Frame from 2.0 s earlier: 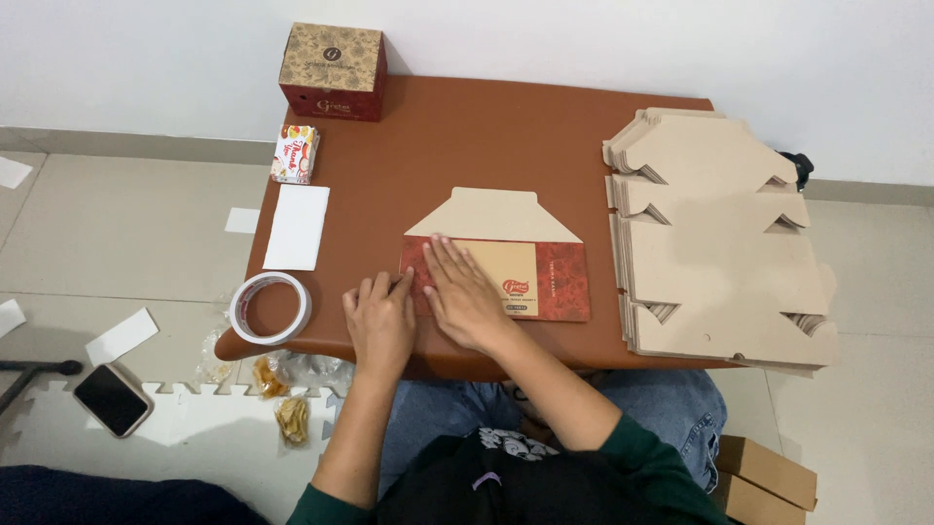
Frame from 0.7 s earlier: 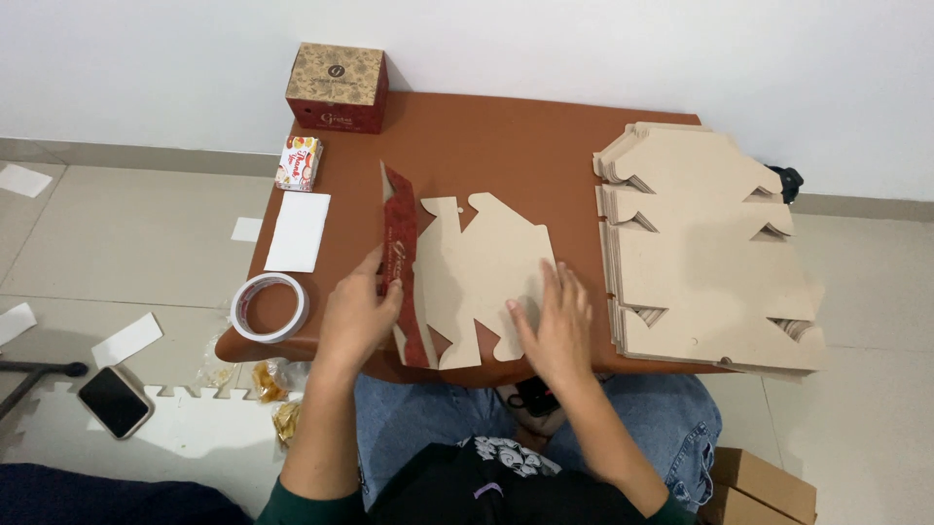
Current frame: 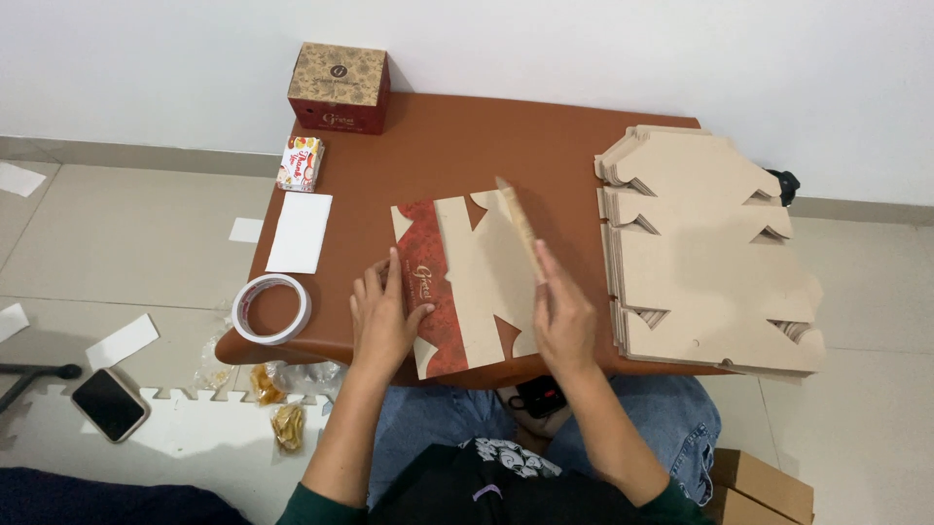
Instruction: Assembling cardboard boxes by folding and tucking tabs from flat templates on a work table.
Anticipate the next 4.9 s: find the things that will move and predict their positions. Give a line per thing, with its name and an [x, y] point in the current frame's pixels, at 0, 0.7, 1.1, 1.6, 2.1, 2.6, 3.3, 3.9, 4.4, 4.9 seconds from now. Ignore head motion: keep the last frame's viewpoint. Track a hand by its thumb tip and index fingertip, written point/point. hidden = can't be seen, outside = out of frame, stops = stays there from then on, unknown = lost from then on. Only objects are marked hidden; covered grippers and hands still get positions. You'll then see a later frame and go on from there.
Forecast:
red and tan patterned folding cardboard box: [467, 283] [461, 278] [461, 281] [465, 281] [491, 242] [476, 221] [492, 235] [491, 231] [475, 226] [503, 237]
left hand: [429, 310]/[393, 252] [462, 306]/[453, 269] [463, 305]/[453, 268] [452, 293]/[436, 252] [477, 332]/[483, 290] [470, 303]/[462, 251] [474, 347]/[484, 321] [480, 347]/[499, 319] [480, 347]/[497, 319] [445, 350]/[424, 316]
right hand: [543, 282]/[536, 242] [474, 278]/[485, 244] [470, 265]/[490, 229] [498, 356]/[516, 297] [570, 194]/[570, 189] [543, 264]/[537, 242] [570, 343]/[551, 319] [502, 352]/[506, 307] [525, 315]/[517, 284] [510, 361]/[517, 328]

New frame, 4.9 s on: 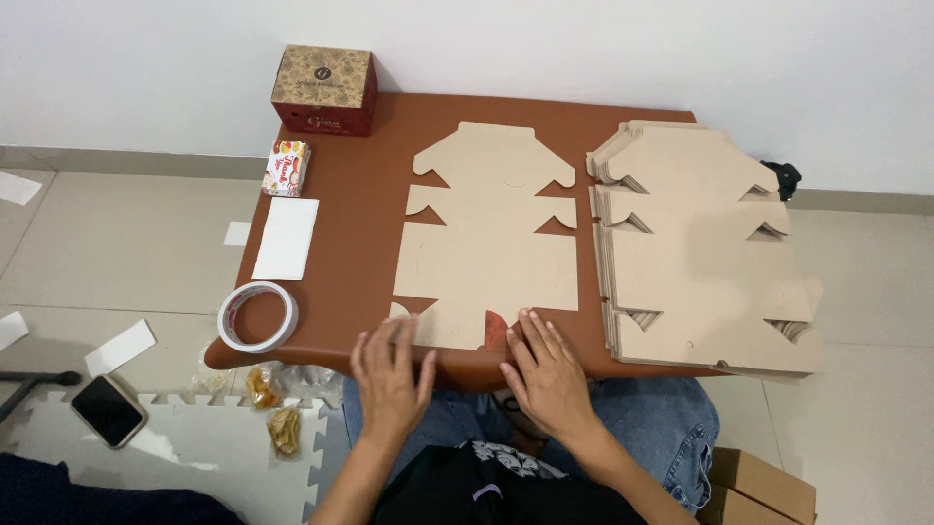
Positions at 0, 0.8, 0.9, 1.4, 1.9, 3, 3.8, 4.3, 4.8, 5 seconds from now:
red and tan patterned folding cardboard box: [490, 239] [491, 239] [490, 239] [486, 237] [478, 235] [480, 238] [488, 239] [490, 239] [484, 252] [482, 262]
left hand: [434, 355]/[412, 321] [458, 347]/[463, 320] [454, 336]/[460, 315] [455, 336]/[460, 312] [472, 338]/[500, 295] [472, 330]/[403, 281] [468, 329]/[468, 275] [479, 298]/[465, 257] [484, 290]/[467, 244] [495, 305]/[493, 261]
right hand: [500, 365]/[507, 331] [510, 353]/[509, 331] [519, 342]/[513, 329] [523, 340]/[561, 295] [518, 345]/[502, 308] [475, 346]/[490, 294] [479, 346]/[482, 292] [480, 347]/[479, 298] [478, 363]/[478, 316] [494, 355]/[490, 323]

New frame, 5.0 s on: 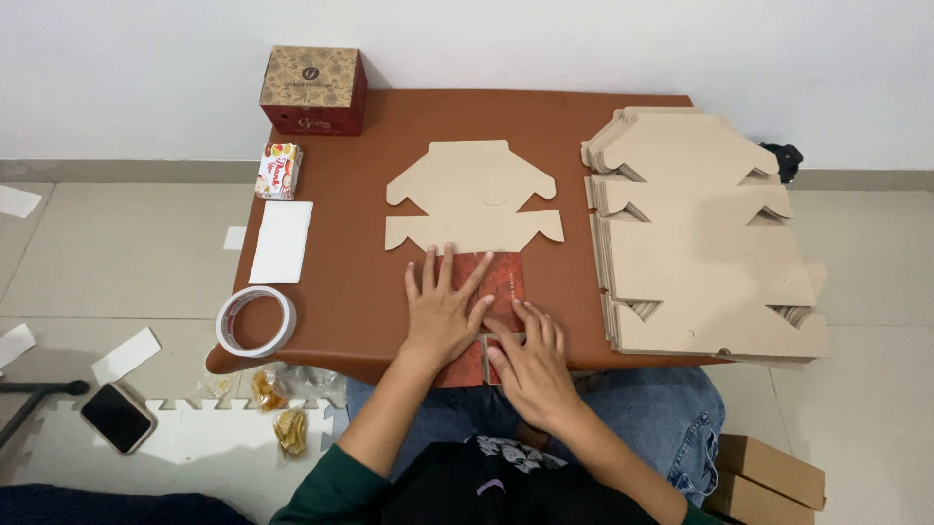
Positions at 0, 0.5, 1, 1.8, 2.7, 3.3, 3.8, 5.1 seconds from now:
red and tan patterned folding cardboard box: [477, 260] [474, 263] [473, 262] [475, 264] [476, 261] [475, 262] [478, 260] [447, 252]
left hand: [492, 303]/[489, 259] [494, 307]/[495, 265] [490, 304]/[492, 265] [457, 268]/[443, 216] [451, 239]/[423, 212] [452, 237]/[449, 211] [447, 189]/[444, 165] [347, 270]/[333, 262]
right hand: [492, 353]/[487, 321] [497, 288]/[519, 249] [498, 259]/[505, 227] [471, 271]/[477, 229] [498, 243]/[502, 224] [499, 239]/[500, 202] [515, 196]/[503, 167] [562, 311]/[576, 295]

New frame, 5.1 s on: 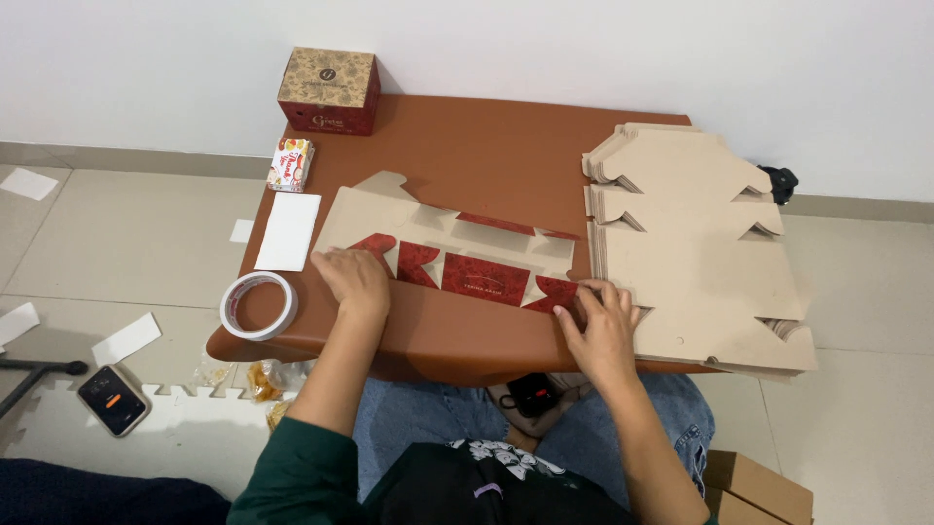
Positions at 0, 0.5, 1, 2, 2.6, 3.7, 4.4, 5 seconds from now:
red and tan patterned folding cardboard box: [450, 248] [450, 246] [437, 248] [454, 242] [451, 228] stops
left hand: [351, 261]/[338, 253] [479, 272]/[480, 262] [477, 273]/[480, 278] [465, 299]/[476, 303] [456, 336]/[447, 325] [429, 330]/[425, 338] [445, 316]/[438, 322] [436, 308]/[441, 297]
right hand: [558, 309]/[572, 295] [563, 288]/[556, 287] [542, 280]/[537, 274] [570, 268]/[543, 247] [477, 287]/[451, 267] [470, 292]/[468, 291] [471, 287]/[469, 293] [511, 249]/[510, 232]

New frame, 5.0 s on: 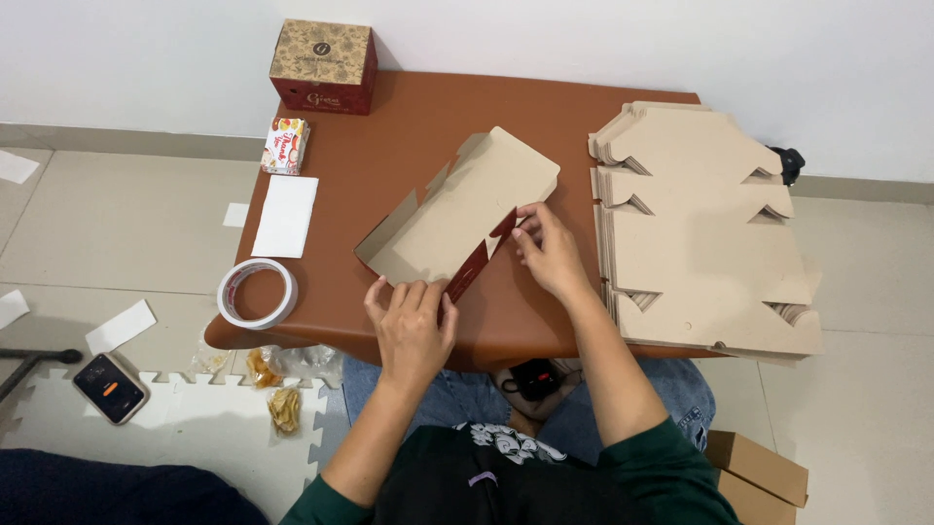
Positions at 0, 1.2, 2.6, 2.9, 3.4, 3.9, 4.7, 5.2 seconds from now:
red and tan patterned folding cardboard box: [458, 214] [451, 213] [444, 230] [443, 230] [442, 229] [464, 231] [502, 220] [501, 213]
left hand: [443, 296]/[448, 285] [450, 294]/[450, 294] [360, 244]/[364, 241] [375, 250]/[380, 251] [407, 268]/[414, 270] [414, 280]/[431, 254] [451, 267]/[441, 225] [365, 350]/[370, 333]
right hand: [518, 234]/[516, 216] [485, 262]/[478, 265] [455, 310]/[451, 308] [456, 307]/[449, 304] [451, 311]/[444, 308] [424, 326]/[426, 300] [528, 289]/[519, 275] [314, 269]/[299, 252]

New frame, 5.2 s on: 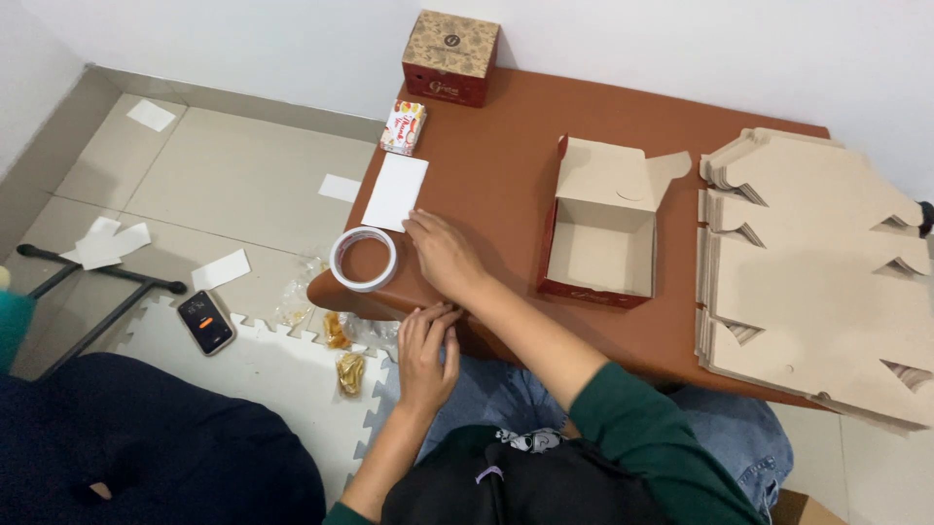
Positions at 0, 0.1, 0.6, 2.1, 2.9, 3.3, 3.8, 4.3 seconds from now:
red and tan patterned folding cardboard box: [603, 223] [603, 223] [603, 223] [603, 223] [599, 216] [606, 241] [604, 256] [609, 257]
white rectangular paper sheet: [394, 193] [391, 190] [452, 279] [625, 221] [651, 224] [651, 224] [651, 224] hidden
left hand: [453, 329]/[459, 315] [448, 334]/[459, 320] [450, 311]/[418, 274] [578, 215]/[570, 209] [573, 130]/[552, 136] [581, 242]/[565, 176] [556, 267]/[559, 195] [546, 273]/[566, 226]
right hand: [416, 246]/[404, 227] [399, 237]/[394, 224] [490, 299]/[488, 298] [639, 243]/[642, 248] [687, 149]/[681, 145] [640, 260]/[695, 181] [638, 277]/[681, 222] [672, 281]/[677, 254]

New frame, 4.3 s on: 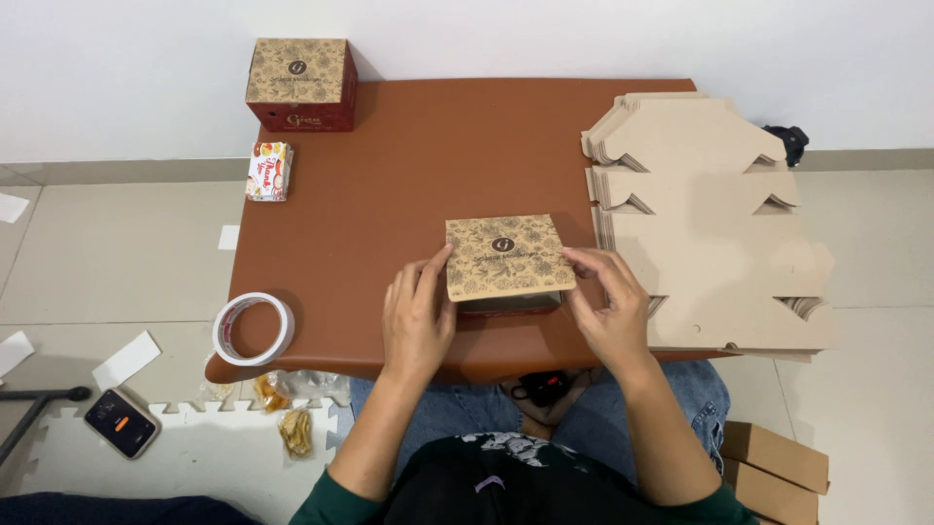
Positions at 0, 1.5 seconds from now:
left hand: [446, 298]/[450, 249] [458, 309]/[463, 303]
right hand: [566, 280]/[561, 255] [561, 296]/[554, 294]

